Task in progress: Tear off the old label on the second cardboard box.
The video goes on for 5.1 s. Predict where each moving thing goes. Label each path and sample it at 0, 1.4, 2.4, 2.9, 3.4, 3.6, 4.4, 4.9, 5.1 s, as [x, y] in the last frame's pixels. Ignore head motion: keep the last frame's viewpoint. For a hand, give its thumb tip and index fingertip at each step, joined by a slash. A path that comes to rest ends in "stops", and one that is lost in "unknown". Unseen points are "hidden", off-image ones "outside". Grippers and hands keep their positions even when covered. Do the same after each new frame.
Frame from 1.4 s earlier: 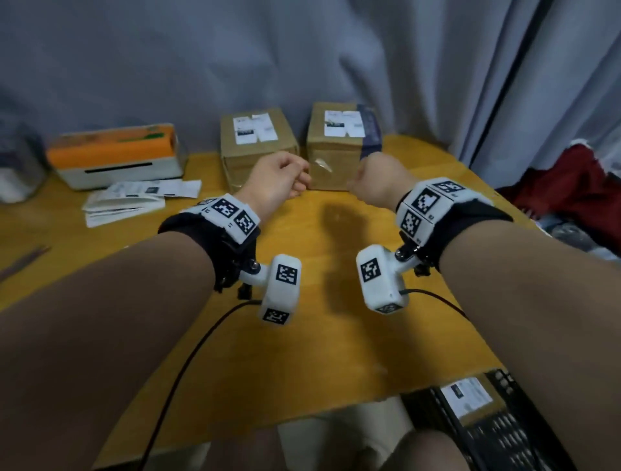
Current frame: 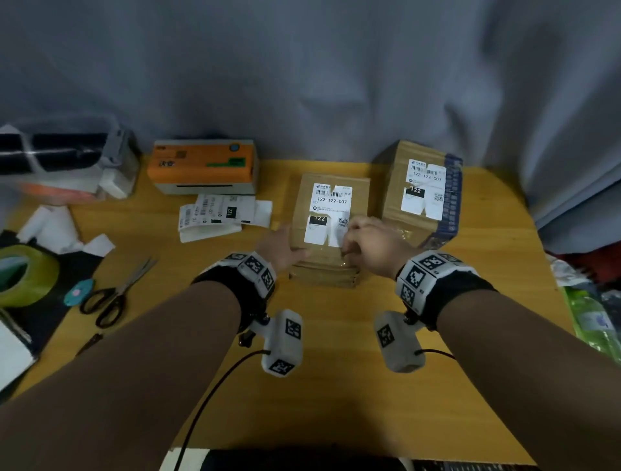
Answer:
left hand: [313, 254]/[296, 229] [304, 233]/[298, 216] [341, 241]/[332, 240] [344, 244]/[326, 245] [343, 241]/[330, 241] [341, 241]/[333, 239] [344, 239]/[342, 244] [340, 239]/[336, 241] [338, 239]/[334, 243]
right hand: [343, 256]/[343, 254] [344, 232]/[338, 220] [355, 244]/[350, 217] stops

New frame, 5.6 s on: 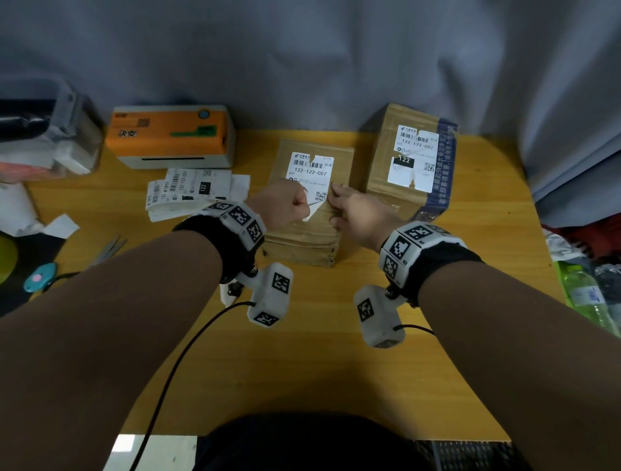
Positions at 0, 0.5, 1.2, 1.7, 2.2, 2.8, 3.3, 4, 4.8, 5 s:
left hand: [303, 209]/[295, 217] [321, 214]/[299, 219] [295, 191]/[288, 192] [292, 226]/[284, 180] [292, 224]/[283, 181] [293, 223]/[285, 181] [292, 226]/[285, 181] [292, 225]/[283, 180] [286, 219]/[286, 183] [286, 222]/[283, 184]
right hand: [336, 217]/[329, 188] [336, 218]/[329, 189] [336, 216]/[324, 187] [324, 197]/[320, 202] [315, 210]/[309, 215] [342, 176]/[342, 180] [311, 217]/[303, 205] [334, 179]/[340, 185] [338, 173]/[330, 173] [296, 214]/[300, 207]

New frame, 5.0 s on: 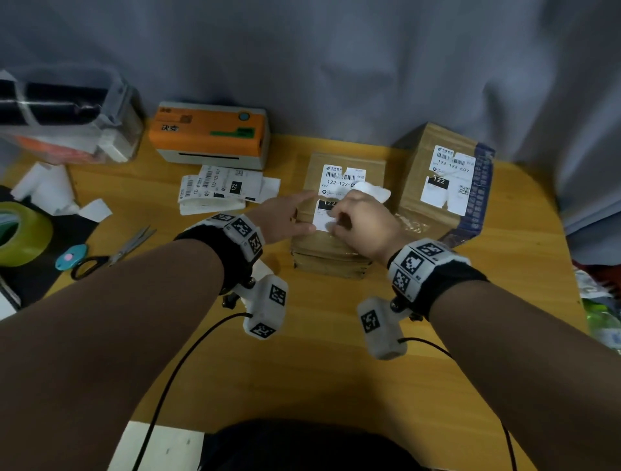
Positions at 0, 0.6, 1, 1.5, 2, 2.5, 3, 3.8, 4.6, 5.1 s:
left hand: [316, 230]/[315, 192] [308, 224]/[313, 189] [305, 224]/[306, 193] [304, 226]/[305, 195] [304, 225]/[305, 193] [310, 226]/[318, 210] [305, 218]/[310, 225] [317, 221]/[320, 214] [320, 211]/[323, 217] [331, 202]/[331, 208]
right hand: [328, 223]/[331, 217] [337, 216]/[334, 209] [313, 225]/[333, 217] [312, 223]/[336, 220] [308, 228]/[329, 216] [344, 236]/[337, 219] [343, 244]/[340, 217] [345, 240]/[340, 213] [341, 241]/[345, 219] [343, 240]/[345, 214]

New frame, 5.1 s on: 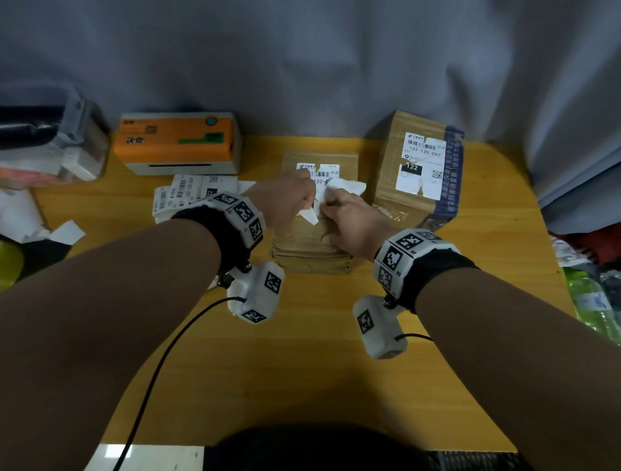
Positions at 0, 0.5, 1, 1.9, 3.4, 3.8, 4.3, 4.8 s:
plain brown cardboard box: [315, 212] [315, 212] [306, 208] [310, 208] [302, 207] [310, 243] stops
old white shipping label: [318, 182] [319, 182] [310, 179] [308, 176] [308, 176] [306, 209] [301, 212] [299, 214]
small white label scrap: hidden hidden hidden [340, 110] [227, 267] hidden hidden hidden
left hand: [306, 200]/[306, 206] [307, 188]/[305, 192] [293, 187]/[293, 191] [328, 107]/[327, 110] [231, 243]/[236, 239] [291, 231]/[284, 187] [290, 241]/[278, 184] [291, 240]/[276, 185]
right hand: [322, 237]/[322, 210] [323, 239]/[321, 199] [328, 235]/[323, 209] [327, 232]/[334, 208] [298, 216]/[295, 193] [303, 231]/[305, 231] [305, 220]/[284, 194] [298, 219]/[290, 199]

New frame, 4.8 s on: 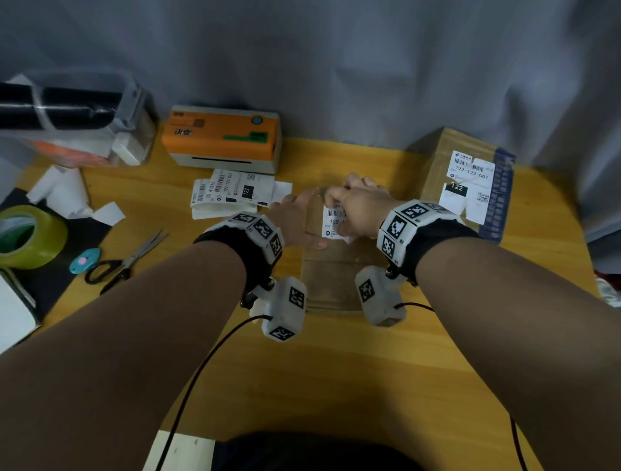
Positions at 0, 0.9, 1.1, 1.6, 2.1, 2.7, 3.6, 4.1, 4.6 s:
right hand: [335, 228]/[329, 206] [332, 225]/[322, 202] [332, 223]/[324, 203] [332, 216]/[321, 202] [336, 210]/[325, 211] [333, 209]/[321, 206] [333, 209]/[321, 196] [331, 203]/[329, 211] [337, 203]/[325, 195]

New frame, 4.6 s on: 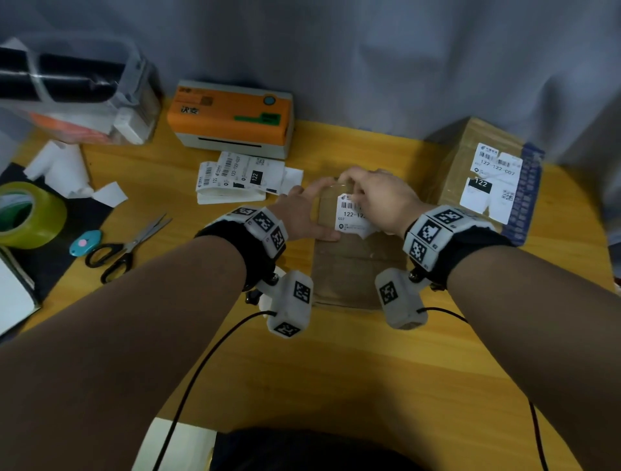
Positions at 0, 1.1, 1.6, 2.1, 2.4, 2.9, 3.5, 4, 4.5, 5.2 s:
old white shipping label: [352, 215] [351, 218] [350, 221] [351, 223] [355, 223] [355, 223] [344, 228] [360, 216] [371, 217] [378, 219]
right hand: [352, 194]/[339, 185] [353, 202]/[349, 199] [346, 198]/[341, 202] [355, 206]/[353, 214] [365, 209]/[361, 214] [367, 212]/[365, 213] [355, 229]/[346, 228] [364, 225]/[355, 227] [377, 229]/[367, 230] [388, 230]/[384, 236]

